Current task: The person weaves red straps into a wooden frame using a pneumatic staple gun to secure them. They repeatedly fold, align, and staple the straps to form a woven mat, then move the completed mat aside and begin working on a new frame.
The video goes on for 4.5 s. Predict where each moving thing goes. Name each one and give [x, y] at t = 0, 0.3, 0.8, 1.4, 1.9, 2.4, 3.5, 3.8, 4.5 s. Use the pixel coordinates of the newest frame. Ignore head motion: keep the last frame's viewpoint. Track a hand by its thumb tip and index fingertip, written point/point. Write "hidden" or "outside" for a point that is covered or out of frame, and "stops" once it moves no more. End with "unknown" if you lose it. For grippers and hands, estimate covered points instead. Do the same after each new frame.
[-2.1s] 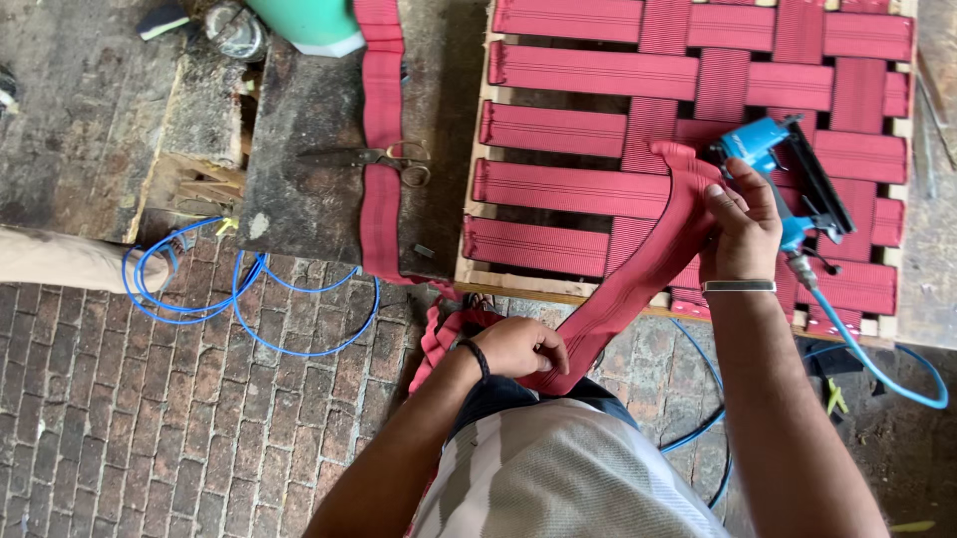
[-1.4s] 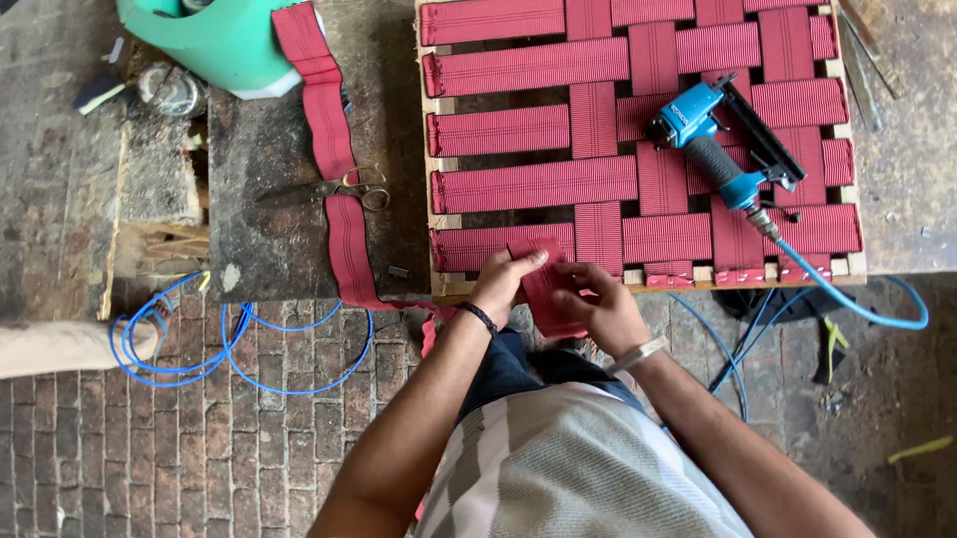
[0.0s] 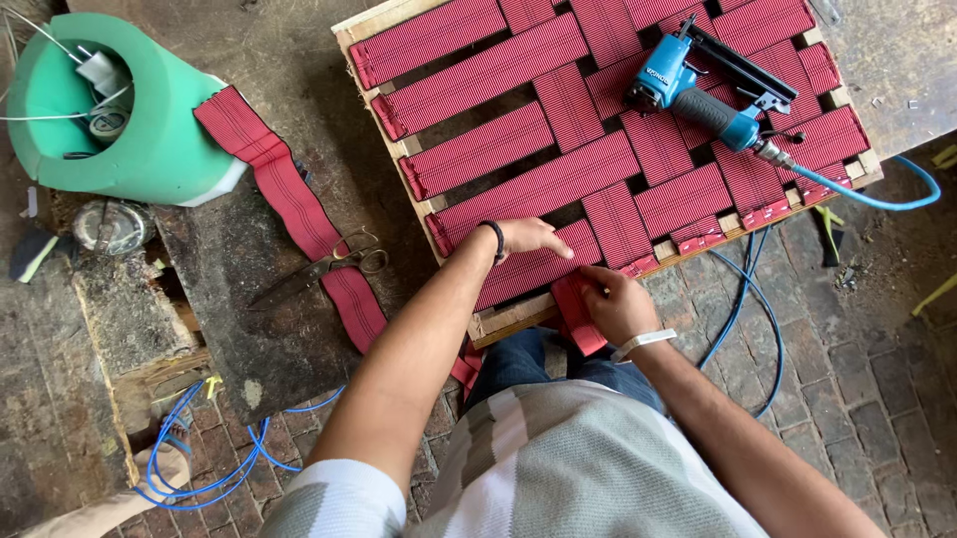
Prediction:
long red webbing strap: [579, 314] [574, 296] [567, 286] [543, 253] [522, 188] [535, 241] [514, 204] [513, 214] [501, 188]
left hand: [572, 256]/[558, 239] [579, 245]/[562, 230] [554, 244]/[548, 224] [520, 216]/[519, 212] [475, 126]/[478, 132] [475, 145]/[480, 143] [425, 16]/[416, 26] [429, 38]/[422, 46] [424, 28]/[427, 24]
right hand: [586, 286]/[582, 268] [584, 283]/[588, 261] [588, 277]/[590, 255] [544, 242]/[540, 216] [501, 203]/[510, 163] [480, 198]/[510, 188] [428, 76]/[451, 39] [422, 68]/[455, 45] [448, 41]/[444, 24]

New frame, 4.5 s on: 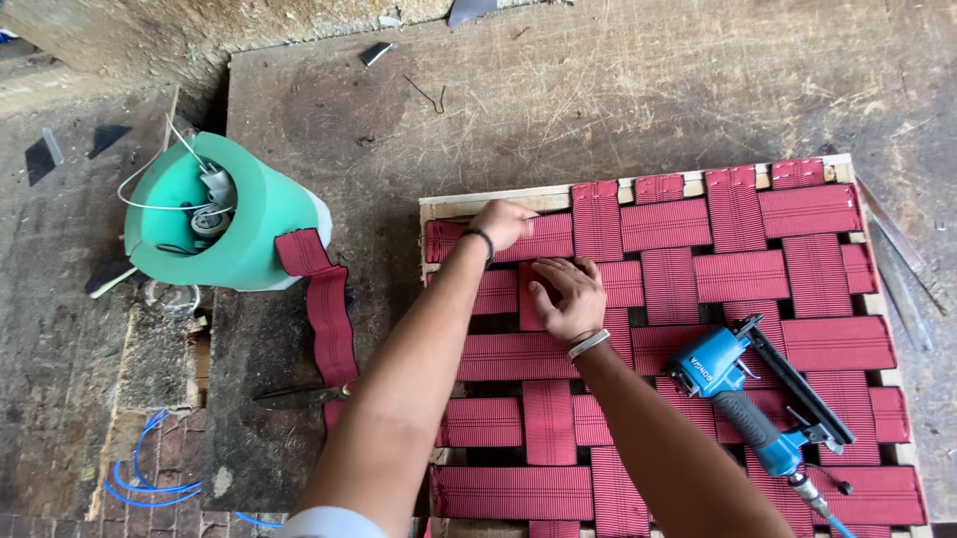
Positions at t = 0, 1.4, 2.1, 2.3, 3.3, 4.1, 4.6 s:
blue pneumatic staple gun: [751, 396] [751, 396] [751, 396] [751, 396] [751, 396] [751, 396] [772, 385]
long red webbing strap: [546, 411] [554, 416] [554, 413] [560, 417] [543, 299] [551, 299] [554, 299]
left hand: [530, 226]/[536, 220] [537, 223]/[522, 227] [514, 232]/[514, 243] [523, 228]/[520, 225] [525, 181]/[519, 189] [538, 195]/[539, 192] [542, 197]/[547, 193]
right hand: [536, 282]/[538, 264] [544, 283]/[539, 268] [532, 277]/[538, 267] [537, 280]/[542, 274] [561, 229]/[576, 208] [588, 234]/[602, 215] [735, 413]/[790, 367]

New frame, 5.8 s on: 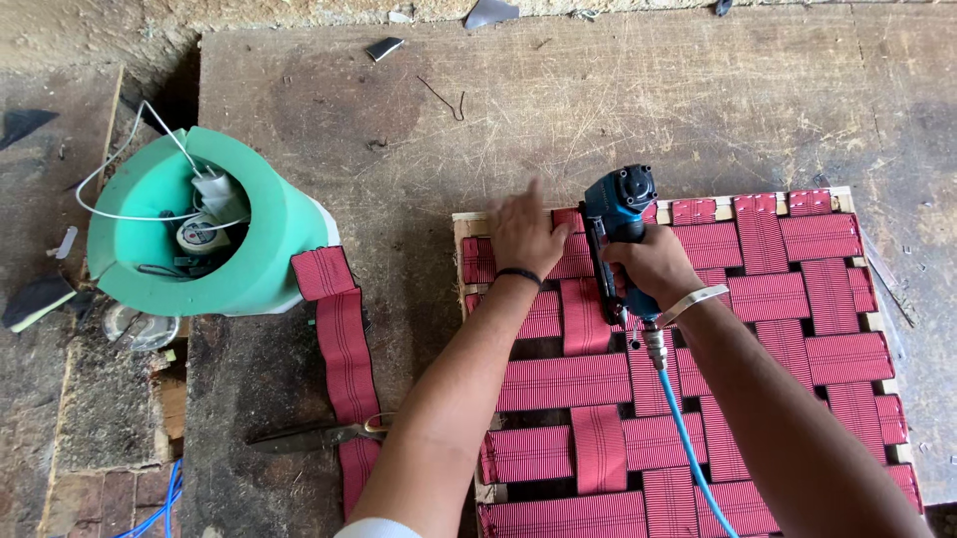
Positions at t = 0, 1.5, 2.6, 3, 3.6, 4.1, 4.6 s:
blue pneumatic staple gun: [621, 239] [733, 287] [748, 401] stops
long red webbing strap: [585, 317] [585, 317] outside outside outside outside outside
left hand: [574, 227]/[535, 180] [536, 231]/[530, 201] outside/[570, 532] outside outside outside outside
right hand: [603, 257]/[608, 261] [709, 316]/[746, 272] outside outside outside outside outside/[665, 508]

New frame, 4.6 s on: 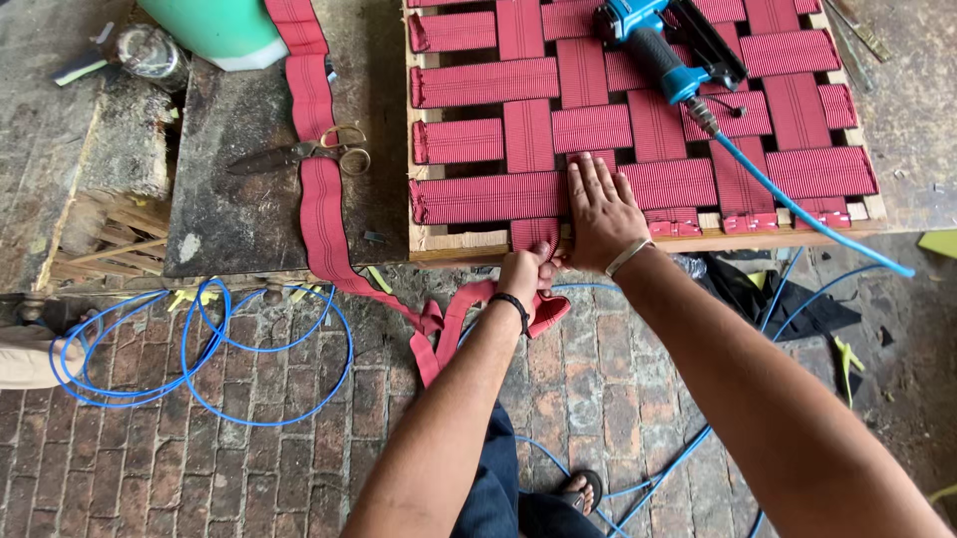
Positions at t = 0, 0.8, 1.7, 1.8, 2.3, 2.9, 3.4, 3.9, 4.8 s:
blue pneumatic staple gun: [667, 45] [667, 45] [667, 45] [661, 31] [655, 131] [587, 314] [572, 315] [561, 311] [572, 304]
long red webbing strap: [538, 262] [534, 274] [529, 263] [532, 269] [538, 283] [549, 290] [555, 283] [553, 279] [544, 285]
left hand: [545, 243]/[555, 262] [548, 293]/[558, 316] [536, 275]/[538, 273] [534, 282]/[531, 277] [541, 302]/[542, 297] [551, 306]/[556, 306] [557, 302]/[561, 300] [555, 305]/[555, 317] [555, 302]/[561, 298]
right hand: [555, 249]/[576, 158] [564, 243]/[573, 149] [618, 168]/[631, 113] [636, 119]/[668, 52] [636, 177]/[679, 138] [568, 334]/[582, 346] [553, 337]/[569, 350] [538, 331]/[556, 347] [553, 327]/[563, 333]

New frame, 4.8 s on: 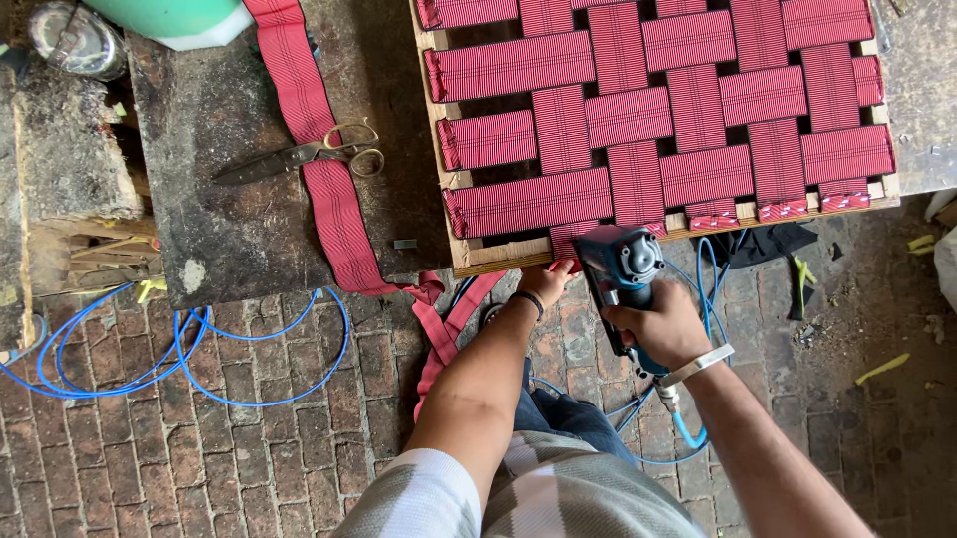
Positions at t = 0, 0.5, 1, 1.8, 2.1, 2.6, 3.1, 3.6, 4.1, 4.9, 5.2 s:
blue pneumatic staple gun: [628, 291] [744, 112] [708, 120] stops
large metal scissors: [305, 154] [305, 154] [305, 154] [226, 139] [429, 223] [590, 271] [669, 234] [647, 241] [616, 253] [589, 255] [583, 244]
long red webbing strap: [570, 247] [568, 256] [511, 268] [511, 268] [511, 268] [511, 268] [541, 265] [570, 290] [557, 287] [526, 285] [499, 286]
left hand: [574, 255]/[575, 247] [569, 287]/[546, 280] [440, 224]/[445, 221] [252, 143]/[253, 133] [416, 229]/[414, 223] [579, 276]/[574, 265] [520, 256]/[478, 251] [551, 264]/[538, 263] [543, 266]/[523, 267] [526, 271]/[504, 273] [508, 275]/[495, 270]
right hand: [612, 315]/[622, 318] [725, 151]/[740, 91] [505, 157]/[525, 94] [502, 152]/[520, 94] [521, 149]/[513, 110] [638, 268]/[604, 250] [703, 250]/[711, 249] [655, 246]/[665, 246] [635, 266]/[652, 252] [611, 267]/[643, 248] [613, 246]/[638, 247]

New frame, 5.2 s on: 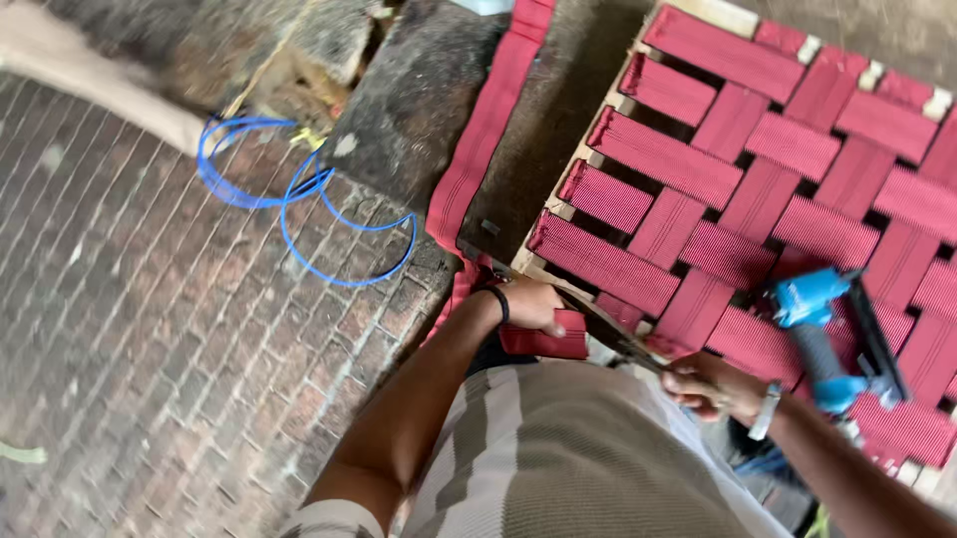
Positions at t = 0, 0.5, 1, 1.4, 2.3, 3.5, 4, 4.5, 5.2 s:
blue pneumatic staple gun: [830, 338] [830, 338] [830, 338] [830, 338] [721, 393] [621, 397] [646, 389] [747, 282] [736, 273]
large metal scissors: [636, 351] [594, 354] [463, 172] [483, 131] [495, 146] [495, 146] [495, 146] [483, 129] [471, 117]
long red webbing strap: [544, 335] [510, 269] [493, 87] [511, 113] [517, 104] [517, 104] [517, 104] [517, 104] [507, 108]
left hand: [556, 334]/[548, 323] [523, 272]/[521, 271] outside [523, 35]/[509, 9] [613, 321]/[607, 314] [601, 293]/[619, 288] [595, 276]/[613, 270] [501, 158]/[483, 135] [477, 140]/[473, 111]
right hand: [659, 375]/[679, 393] [601, 413]/[603, 445] [445, 208]/[455, 231] [471, 190]/[488, 177] [682, 399]/[699, 398] [598, 393]/[600, 403] [623, 378]/[624, 391] [709, 283]/[751, 257] [510, 81]/[548, 63]

